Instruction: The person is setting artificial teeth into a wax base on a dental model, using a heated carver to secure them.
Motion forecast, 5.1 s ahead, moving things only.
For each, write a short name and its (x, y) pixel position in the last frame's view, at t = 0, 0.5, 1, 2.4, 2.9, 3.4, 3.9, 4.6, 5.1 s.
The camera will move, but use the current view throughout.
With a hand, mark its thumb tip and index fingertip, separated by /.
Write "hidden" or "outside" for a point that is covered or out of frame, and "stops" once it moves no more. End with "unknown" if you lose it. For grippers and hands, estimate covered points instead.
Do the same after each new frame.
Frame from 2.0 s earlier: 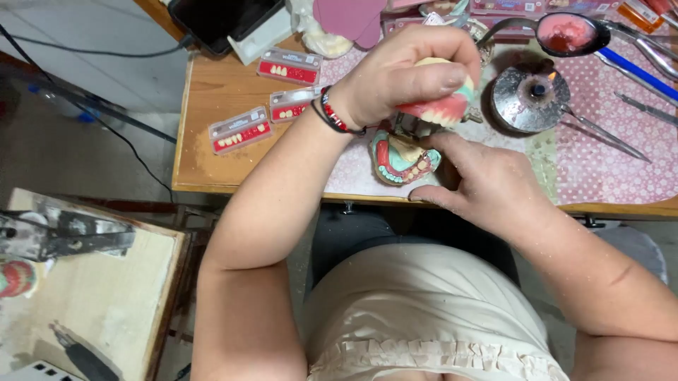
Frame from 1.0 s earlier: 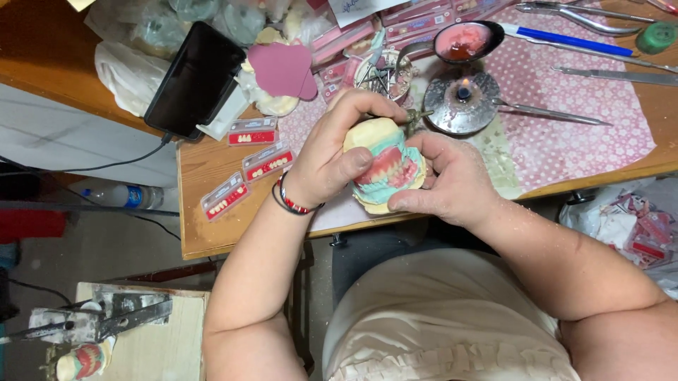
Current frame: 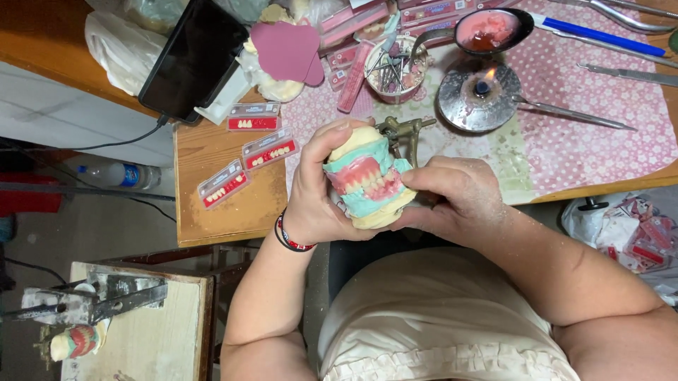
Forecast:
dental model with wax dentures on articulator: (368, 178) (362, 180) (366, 176) (360, 168) (361, 169) (362, 171) (293, 133) (246, 121) (294, 138)
translucent plastic alcohol torch bottle: hidden hidden hidden (454, 189) (435, 197) (442, 185) (563, 148) outside outside
left hand: (398, 221)/(347, 133) (401, 206)/(339, 141) (385, 239)/(344, 137) (381, 208)/(333, 144) (380, 206)/(337, 146) (378, 211)/(334, 151) (346, 174)/(239, 119) (305, 153)/(189, 121) (346, 172)/(242, 124)
right hand: (391, 228)/(403, 179) (390, 218)/(392, 177) (397, 212)/(416, 167) (444, 228)/(459, 167) (427, 228)/(432, 175) (436, 212)/(443, 165) (660, 121)/(654, 107) (339, 238)/(340, 162) (623, 195)/outside

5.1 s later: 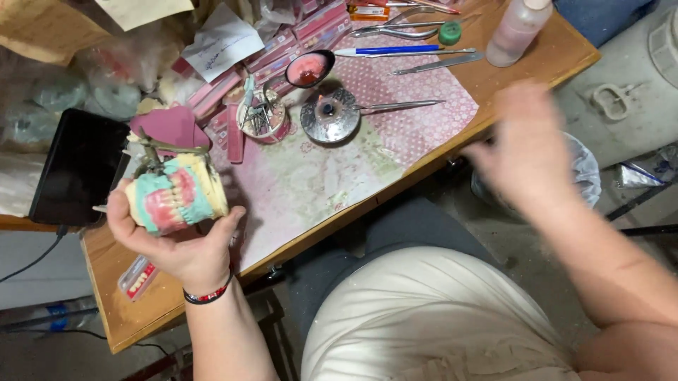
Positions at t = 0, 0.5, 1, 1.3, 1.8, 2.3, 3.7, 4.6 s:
dental model with wax dentures on articulator: (176, 195) (260, 190) (260, 194) (257, 197) (252, 183) (257, 185) (266, 191) (263, 190)
metal wax carver: (398, 106) (398, 106) (400, 99) (390, 81) (385, 91) (380, 71) (372, 120) (368, 83)
left hand: (239, 208)/(117, 197) (297, 217)/(224, 174) (299, 221)/(219, 176) (298, 222)/(218, 182) (300, 202)/(205, 176) (297, 205)/(214, 179) (299, 212)/(225, 182) (293, 215)/(228, 181)
right hand: (468, 151)/(504, 89) (481, 101)/(479, 94) (402, 131)/(393, 88) (380, 78)/(376, 80) (393, 86)/(383, 88) (382, 64)/(379, 68) (385, 108)/(376, 114) (373, 73)/(365, 79)

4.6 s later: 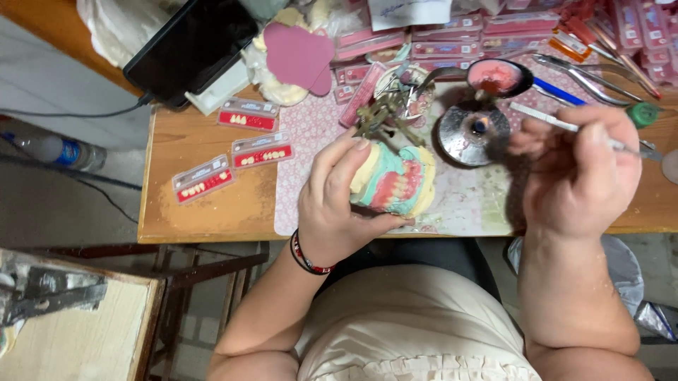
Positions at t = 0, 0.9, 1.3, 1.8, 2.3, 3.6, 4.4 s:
metal wax carver: (567, 126) (541, 153) (486, 182) (521, 180) (557, 138) (543, 161) (487, 191)
left hand: (408, 220)/(363, 149) (409, 221)/(364, 148) (409, 220)/(364, 149) (411, 220)/(364, 148) (408, 210)/(364, 149) (405, 203)/(373, 155) (405, 203)/(380, 160)
right hand: (588, 122)/(563, 120) (573, 148)/(545, 145) (510, 191)/(491, 183) (534, 189)/(516, 181) (569, 125)/(554, 131) (560, 154)/(535, 154) (496, 196)/(471, 190)

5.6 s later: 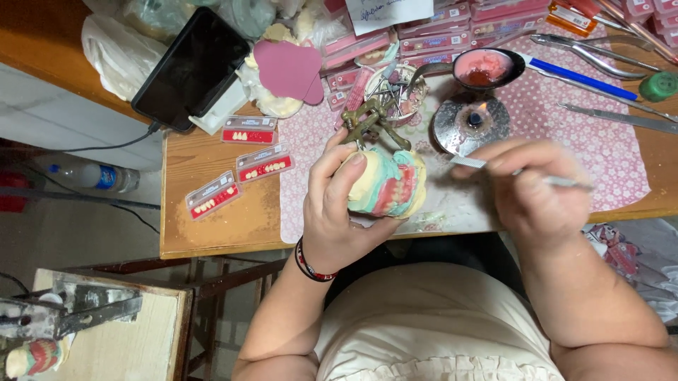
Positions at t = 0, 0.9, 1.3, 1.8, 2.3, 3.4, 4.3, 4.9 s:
metal wax carver: (514, 171) (565, 115) (478, 173) (482, 186) (570, 94) (484, 182) (485, 186) (568, 103)
right hand: (520, 179)/(493, 172) (586, 104)/(556, 103) (494, 171)/(471, 169) (497, 192)/(473, 185) (590, 81)/(556, 81) (497, 187)/(474, 180) (496, 194)/(469, 182) (592, 93)/(555, 90)

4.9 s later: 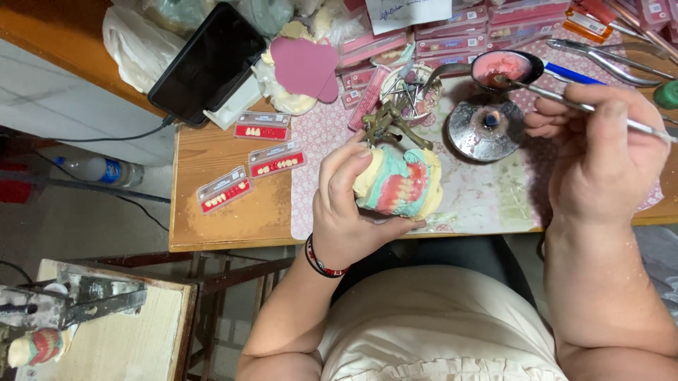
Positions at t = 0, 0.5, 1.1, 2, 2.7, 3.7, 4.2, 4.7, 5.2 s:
metal wax carver: (585, 108) (578, 102) (495, 186) (503, 196) (585, 101) (500, 191) (496, 200) (562, 128) (575, 129)
right hand: (611, 98)/(572, 95) (602, 92)/(566, 92) (509, 195)/(482, 185) (517, 206)/(491, 192) (607, 90)/(577, 89) (521, 199)/(492, 185) (516, 207)/(487, 197) (577, 112)/(552, 120) (592, 111)/(562, 121)

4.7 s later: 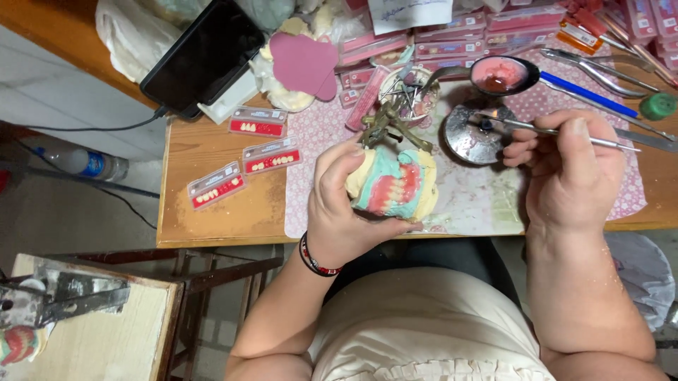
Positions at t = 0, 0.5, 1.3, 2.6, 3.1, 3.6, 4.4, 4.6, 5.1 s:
metal wax carver: (556, 132) (568, 134) (558, 152) (491, 185) (491, 172) (497, 194) (491, 205) (491, 205) (553, 168)
right hand: (571, 118)/(546, 125) (586, 117)/(555, 126) (575, 137)/(547, 144) (504, 186)/(481, 181) (506, 171)/(482, 166) (518, 199)/(484, 186) (505, 214)/(478, 203) (505, 213)/(478, 202) (559, 163)/(531, 153)

